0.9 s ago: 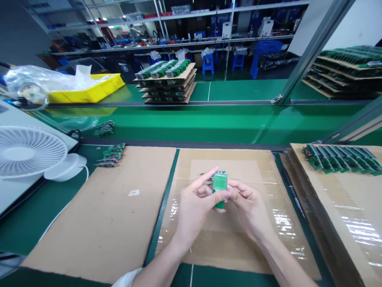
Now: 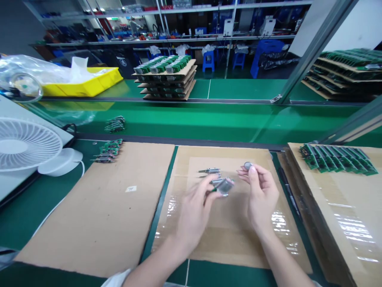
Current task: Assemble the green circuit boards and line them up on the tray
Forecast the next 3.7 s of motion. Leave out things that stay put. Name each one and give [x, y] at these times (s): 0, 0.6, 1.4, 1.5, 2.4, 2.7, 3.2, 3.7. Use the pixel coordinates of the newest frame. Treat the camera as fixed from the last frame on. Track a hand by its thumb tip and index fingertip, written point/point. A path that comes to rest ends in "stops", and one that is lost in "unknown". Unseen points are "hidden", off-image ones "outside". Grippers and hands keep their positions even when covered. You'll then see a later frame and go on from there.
silver coin cell battery: [247, 166] [243, 166] [242, 169] [240, 169] [240, 167] [254, 184] [248, 193] hidden
green circuit board with display: [223, 187] [219, 202] [218, 204] [218, 204] [218, 204] [218, 204] [220, 206] hidden
bunch of green circuit boards: [115, 124] [115, 124] [133, 124] [135, 126] [106, 179] [98, 180] stops
row of green circuit boards: [212, 175] [212, 175] [212, 175] [212, 175] [212, 175] [212, 175] [216, 192] [216, 193]
left hand: [219, 192]/[221, 175] [213, 209]/[218, 197] [139, 137]/[140, 114] [140, 137]/[145, 118] [115, 188]/[117, 164] [163, 175]/[160, 156] [222, 186]/[220, 176] [211, 189]/[215, 180]
right hand: [252, 169]/[248, 166] [249, 168]/[245, 166] [244, 171]/[245, 172] [243, 171]/[244, 172] [247, 168]/[241, 169] [254, 184]/[249, 188] [221, 209]/[225, 193] [226, 183]/[222, 179]

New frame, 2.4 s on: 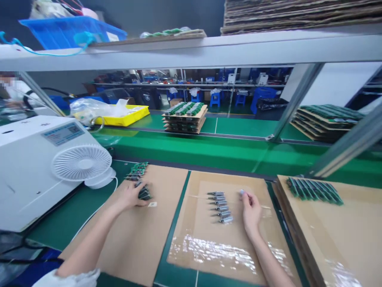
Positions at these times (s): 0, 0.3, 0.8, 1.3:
silver coin cell battery: [241, 192] [252, 207] [248, 215] hidden
row of green circuit boards: [219, 206] [219, 206] [223, 212] [222, 213]
left hand: [144, 201]/[147, 182] [182, 194]/[181, 178] [227, 206]/[226, 199] [218, 209]/[221, 202]
right hand: [247, 193]/[242, 194] [252, 207]/[249, 211] [227, 226]/[230, 215] [231, 204]/[227, 202]

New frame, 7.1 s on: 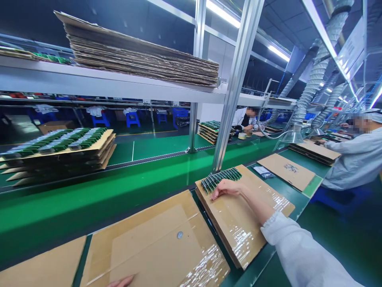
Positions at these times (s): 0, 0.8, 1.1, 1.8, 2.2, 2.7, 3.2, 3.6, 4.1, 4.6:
silver coin cell battery: [180, 235] [180, 235] [180, 235] [182, 243] [179, 245] [177, 254] [165, 278] hidden hidden hidden
right hand: [219, 188]/[217, 197] [209, 198]/[202, 200] [211, 203]/[204, 206] [183, 240]/[187, 237] [177, 244]/[184, 243] [177, 260]/[175, 254] [171, 286]/[165, 284] outside outside/[167, 285] [176, 283]/[170, 285]

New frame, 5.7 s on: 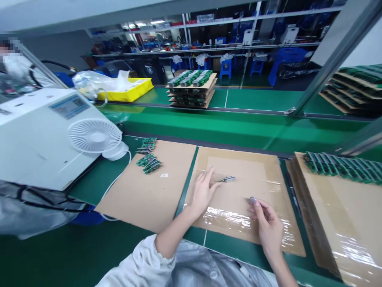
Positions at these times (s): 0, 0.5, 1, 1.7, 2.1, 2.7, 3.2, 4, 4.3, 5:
silver coin cell battery: [252, 200] [253, 201] [245, 199] [242, 198] [248, 197] [255, 196] [260, 195] [255, 197] [256, 199] [259, 197]
green circuit board with display: hidden [157, 167] [219, 193] [235, 202] [244, 209] [249, 212] [233, 190] [230, 182] stops
left hand: [214, 179]/[213, 167] [165, 167]/[161, 166] [222, 191]/[226, 187] [238, 199]/[234, 184] [253, 213]/[238, 187] [256, 218]/[244, 189] [230, 190]/[233, 188] [227, 185]/[226, 182] [177, 167]/[176, 164] [175, 168]/[175, 167]
right hand: [255, 203]/[253, 201] [257, 203]/[255, 202] [250, 204]/[245, 200] [246, 206]/[238, 200] [253, 207]/[243, 201] [256, 211]/[247, 206] [263, 198]/[259, 196] [260, 200]/[257, 198] [260, 203]/[258, 200] [263, 200]/[260, 198]

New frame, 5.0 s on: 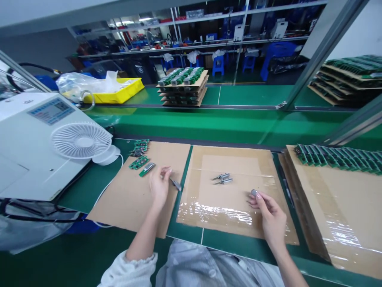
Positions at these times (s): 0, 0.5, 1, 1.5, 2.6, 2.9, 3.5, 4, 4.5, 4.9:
silver coin cell battery: [254, 193] [252, 194] [253, 193] [250, 203] [240, 201] [244, 200] [250, 198] [253, 197] [253, 200] [254, 201]
green circuit board with display: [175, 183] [179, 188] [198, 187] [227, 202] [233, 207] [238, 210] [244, 213] [228, 188] stops
left hand: [169, 170]/[169, 168] [183, 191]/[181, 182] [201, 192]/[199, 178] [229, 205]/[223, 191] [238, 207]/[234, 187] [245, 212]/[231, 188] [251, 218]/[238, 191] [230, 191]/[233, 188] [221, 187]/[224, 181] [152, 171]/[149, 166]
right hand: [257, 195]/[255, 193] [257, 198]/[254, 195] [256, 196]/[254, 193] [255, 206]/[248, 203] [247, 211]/[239, 204] [249, 208]/[239, 203] [251, 209]/[240, 203] [258, 201]/[254, 198] [257, 204]/[255, 201] [257, 205]/[256, 202]

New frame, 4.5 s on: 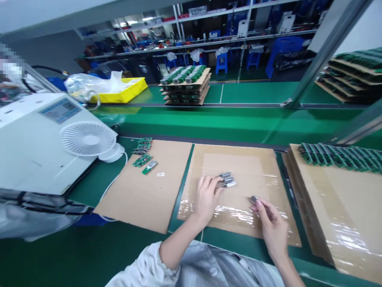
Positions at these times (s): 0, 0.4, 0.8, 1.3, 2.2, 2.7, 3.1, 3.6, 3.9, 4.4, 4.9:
silver coin cell battery: [254, 199] [254, 200] [254, 199] [242, 196] hidden hidden [256, 196] [254, 198] [256, 200] [258, 200] [241, 193]
green circuit board with display: [150, 167] [149, 169] [173, 169] [224, 197] [242, 208] [245, 208] [230, 192] stops
green circuit board with display: hidden hidden hidden hidden hidden hidden hidden hidden hidden [148, 159] [225, 195]
left hand: [221, 185]/[224, 180] [154, 168]/[150, 163] [176, 170]/[180, 168] [225, 200]/[229, 190] [254, 214]/[238, 185] [255, 214]/[244, 187] [232, 195]/[234, 189] [228, 192]/[229, 186] [171, 167]/[170, 161] [153, 157]/[155, 153] [228, 199]/[228, 181]
right hand: [257, 203]/[255, 200] [257, 204]/[256, 202] [257, 203]/[256, 201] [248, 205]/[243, 199] [250, 209]/[241, 201] [253, 206]/[243, 204] [260, 201]/[256, 197] [259, 203]/[257, 199] [259, 205]/[258, 202] [261, 203]/[260, 201] [246, 201]/[242, 198]

